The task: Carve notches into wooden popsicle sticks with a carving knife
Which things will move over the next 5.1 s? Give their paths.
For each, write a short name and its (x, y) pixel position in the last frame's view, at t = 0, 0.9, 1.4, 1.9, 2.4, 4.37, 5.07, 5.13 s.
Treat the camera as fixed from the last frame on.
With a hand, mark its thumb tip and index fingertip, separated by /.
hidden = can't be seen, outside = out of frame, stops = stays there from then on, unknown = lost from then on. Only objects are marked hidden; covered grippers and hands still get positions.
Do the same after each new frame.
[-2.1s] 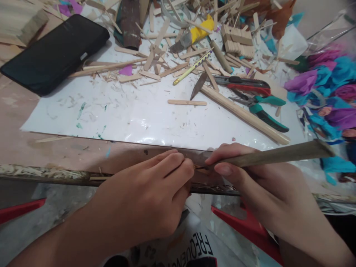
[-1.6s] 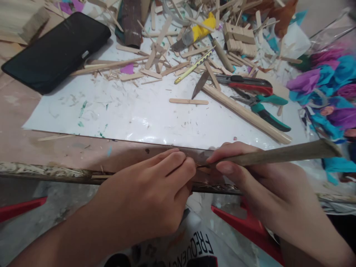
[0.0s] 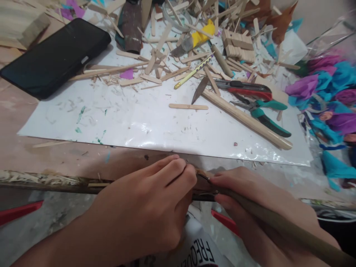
wooden-handled carving knife: (261, 215) (298, 190) (284, 168) (272, 162) (261, 178) (282, 173) (261, 182) (259, 182)
wooden popsicle stick: (199, 173) (201, 175) (195, 171) (194, 171) (194, 171) (193, 179) stops
left hand: (191, 193)/(192, 181) (173, 173)/(193, 179) (175, 173)/(188, 178) (175, 179)/(183, 183) (181, 180)/(186, 180) (175, 176)/(183, 183) (175, 181)/(181, 188) (175, 181)/(182, 189)
right hand: (220, 191)/(214, 185) (247, 175)/(242, 175) (225, 162)/(222, 170) (214, 164)/(211, 171) (204, 174)/(206, 178) (226, 187)/(220, 165) (210, 182)/(213, 185) (209, 183)/(213, 187)

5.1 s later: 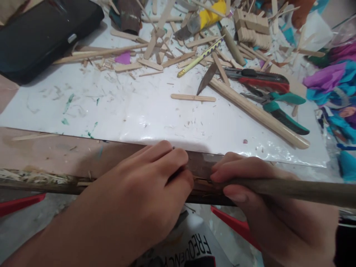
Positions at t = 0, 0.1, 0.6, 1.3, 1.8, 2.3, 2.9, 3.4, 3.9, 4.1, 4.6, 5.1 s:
wooden-handled carving knife: (284, 188) (281, 189) (271, 183) (279, 169) (282, 183) (291, 197) (280, 178) (269, 182) (267, 181) (269, 184) (265, 176) (276, 188)
left hand: (176, 181)/(182, 189) (176, 181)/(183, 190) (179, 180)/(183, 188) (174, 179)/(180, 193) (176, 181)/(181, 196) (172, 182)/(176, 195) (175, 181)/(178, 196) (177, 180)/(180, 194) (176, 182)/(176, 199) (174, 183)/(175, 201) (169, 173)/(183, 191) (169, 177)/(178, 195)
right hand: (217, 185)/(220, 189) (215, 185)/(220, 191) (216, 179)/(215, 187) (210, 162)/(214, 171) (220, 167)/(220, 179) (233, 179)/(235, 170) (216, 168)/(213, 177) (208, 175)/(208, 182) (207, 173)/(207, 182) (205, 177)/(204, 184) (200, 175)/(200, 185) (231, 176)/(227, 189)

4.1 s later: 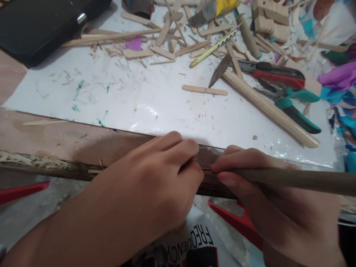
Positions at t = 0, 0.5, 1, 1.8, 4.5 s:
wooden-handled carving knife: (286, 179) (280, 172) (297, 183) outside (260, 216)
left hand: (184, 176)/(183, 193) (179, 166)/(192, 184) (178, 170)/(186, 187) (176, 169)/(190, 182) (192, 179)/(190, 187)
right hand: (215, 171)/(216, 178) (210, 169)/(210, 179) (247, 170)/(243, 182) (261, 171)/(280, 176) (216, 197)/(203, 192)

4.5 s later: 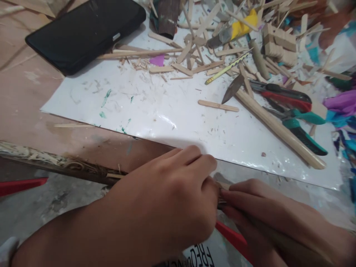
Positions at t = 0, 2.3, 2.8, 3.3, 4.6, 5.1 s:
wooden-handled carving knife: (273, 236) (262, 246) (268, 258) outside hidden hidden
left hand: (202, 191)/(200, 199) (199, 186)/(200, 197) (190, 184)/(196, 198) (185, 179)/(197, 197) (205, 166)/(204, 163) unknown
right hand: (227, 212)/(213, 206) (230, 215)/(223, 206) (228, 208)/(222, 215) (240, 212)/(236, 216) unknown

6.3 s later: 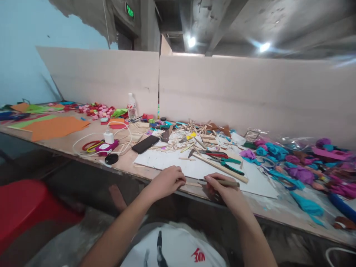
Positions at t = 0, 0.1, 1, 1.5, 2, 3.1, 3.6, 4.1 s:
wooden-handled carving knife: (220, 182) (221, 182) (224, 184) (228, 173) (223, 180) (213, 182) (212, 183) (212, 179)
right hand: (205, 178)/(204, 176) (206, 178)/(206, 178) (207, 177)/(207, 175) (212, 170)/(213, 170) (209, 177)/(208, 173) (196, 179)/(196, 181) (195, 180)/(196, 184) (196, 177)/(196, 180)

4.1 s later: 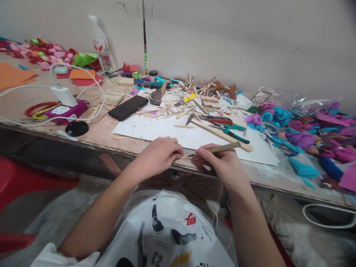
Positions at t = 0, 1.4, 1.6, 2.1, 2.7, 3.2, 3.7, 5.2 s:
wooden-handled carving knife: (215, 150) (214, 149) (214, 150) (213, 152) (212, 148) (213, 151) (218, 151) (230, 153)
right hand: (196, 149)/(194, 150) (195, 148)/(194, 149) (195, 150)/(193, 151) (193, 152)/(194, 154) (193, 148)/(191, 148) (194, 151)/(193, 155) (198, 147)/(198, 154) (208, 159)/(209, 153)

